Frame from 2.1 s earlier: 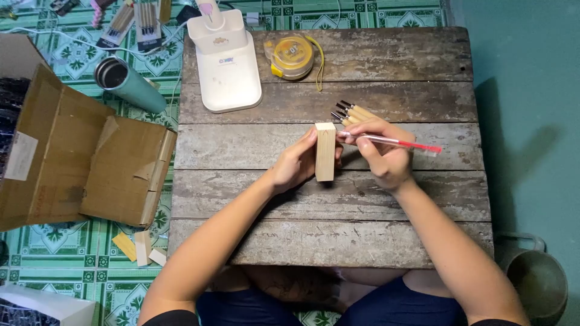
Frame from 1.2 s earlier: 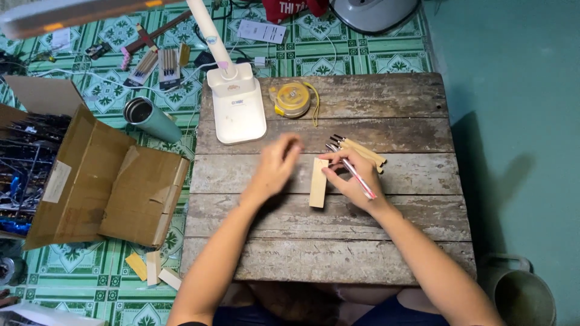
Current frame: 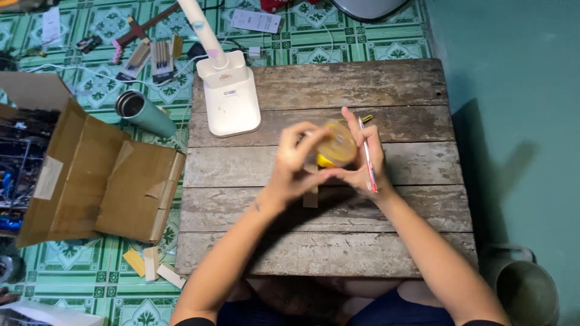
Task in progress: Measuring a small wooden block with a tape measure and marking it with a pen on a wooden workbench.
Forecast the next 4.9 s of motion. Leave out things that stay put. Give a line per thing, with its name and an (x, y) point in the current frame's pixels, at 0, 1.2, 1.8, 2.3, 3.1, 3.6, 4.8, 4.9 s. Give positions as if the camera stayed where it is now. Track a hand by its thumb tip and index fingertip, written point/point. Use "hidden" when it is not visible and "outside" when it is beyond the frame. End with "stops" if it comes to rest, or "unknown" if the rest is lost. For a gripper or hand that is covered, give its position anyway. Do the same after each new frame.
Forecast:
red and white pen: (368, 156) (378, 157) (395, 146) (397, 145) (398, 150) (385, 153) (388, 156) (385, 158)
yellow translucent tape measure: (335, 146) (355, 140) (374, 129) (373, 129) (372, 135) (357, 142) (368, 150) (364, 152)
left hand: (339, 175)/(327, 131) (309, 146)/(309, 150) (253, 126)/(257, 129) (249, 125)/(253, 128) (253, 134)/(265, 129) (290, 139)/(294, 135) (238, 126)/(242, 115) (236, 125)/(239, 113)
right hand: (326, 171)/(359, 145) (338, 160)/(373, 146) (353, 142)/(394, 136) (350, 146)/(394, 135) (351, 146)/(396, 138) (338, 157)/(375, 144) (353, 160)/(383, 150) (352, 162)/(380, 153)

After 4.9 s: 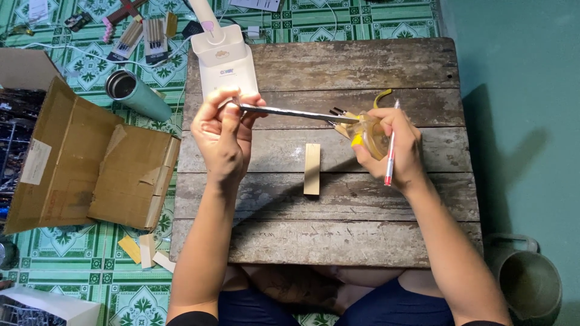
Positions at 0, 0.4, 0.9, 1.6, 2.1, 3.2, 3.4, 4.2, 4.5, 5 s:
small wooden block: (312, 169) (312, 169) (312, 169) (312, 169) (310, 168) (310, 146) (306, 140) (308, 149) stops
red and white pen: (392, 143) (371, 174) (371, 185) (359, 187) (343, 173) (345, 160) (342, 155) (348, 171) stops
yellow translucent tape measure: (372, 135) (342, 176) (335, 177) (310, 213) (293, 226) (298, 226) stops
left hand: (233, 105)/(236, 92) (312, 136)/(256, 93) (299, 127)/(267, 86) (299, 163)/(284, 142) (298, 161)/(294, 153) (298, 137)/(301, 113) (294, 137)/(294, 105) (306, 149)/(303, 111) stops
right hand: (356, 147)/(387, 137) (337, 170)/(354, 166) (331, 200)/(339, 177) (325, 186)/(328, 181) (315, 196)/(340, 168) (319, 180)/(323, 133) (313, 173)/(327, 148) (318, 180)/(343, 172) stops

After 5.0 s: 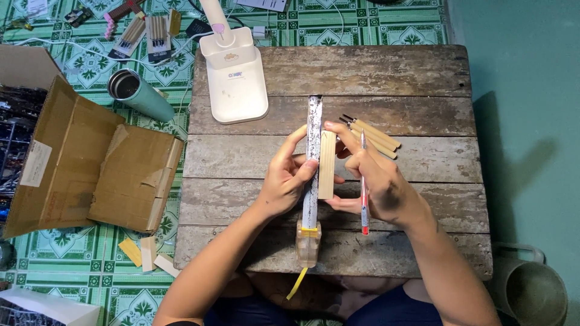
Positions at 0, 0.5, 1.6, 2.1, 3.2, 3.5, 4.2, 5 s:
red and white pen: (364, 183) (364, 181) (365, 181) (365, 182) (410, 170) (415, 175) (388, 169) (385, 169)
right hand: (328, 190)/(360, 184) (322, 189)/(355, 182) (322, 189)/(355, 181) (321, 190)/(356, 181) (381, 168)/(383, 155) (386, 173)/(352, 145) (339, 158)/(346, 158) (340, 155)/(345, 158)

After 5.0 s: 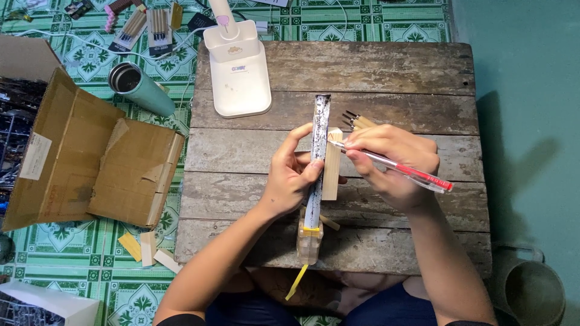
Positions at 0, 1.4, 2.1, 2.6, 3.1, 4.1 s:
right hand: (347, 151)/(351, 154) (342, 169)/(342, 166) (348, 160)/(350, 158) (344, 158)/(352, 152) stops

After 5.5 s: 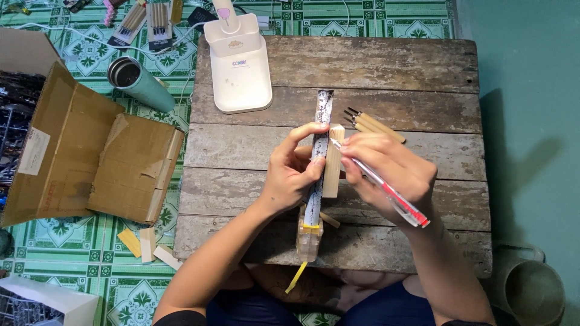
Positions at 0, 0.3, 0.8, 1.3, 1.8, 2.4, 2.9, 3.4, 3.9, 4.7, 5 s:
red and white pen: (381, 183) (377, 192) (385, 195) (383, 190) (381, 192) (380, 196) (379, 199) (379, 202) (379, 203) (379, 206) (379, 208)
right hand: (339, 158)/(343, 156) (336, 166)/(341, 165) (344, 177)/(343, 169) (343, 164)/(344, 165) (340, 168)/(342, 168) (339, 171)/(342, 174) (340, 174)/(341, 175) (340, 177)/(341, 178) (341, 179)/(340, 181) (338, 186)/(338, 186) (338, 186)/(338, 190)

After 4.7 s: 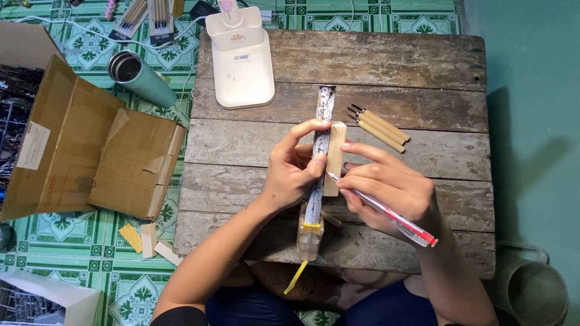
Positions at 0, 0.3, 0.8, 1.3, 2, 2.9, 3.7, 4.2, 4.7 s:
red and white pen: (382, 207) (382, 209) (382, 211) (383, 208) (384, 204) (385, 198) (388, 192) (390, 183) (387, 180)
right hand: (340, 185)/(340, 186) (340, 186)/(340, 190) (341, 188)/(339, 192) (341, 187)/(340, 189) (340, 182)/(341, 183) (343, 175)/(343, 176) (344, 169)/(345, 170) (346, 157)/(349, 160) (344, 154)/(349, 155)

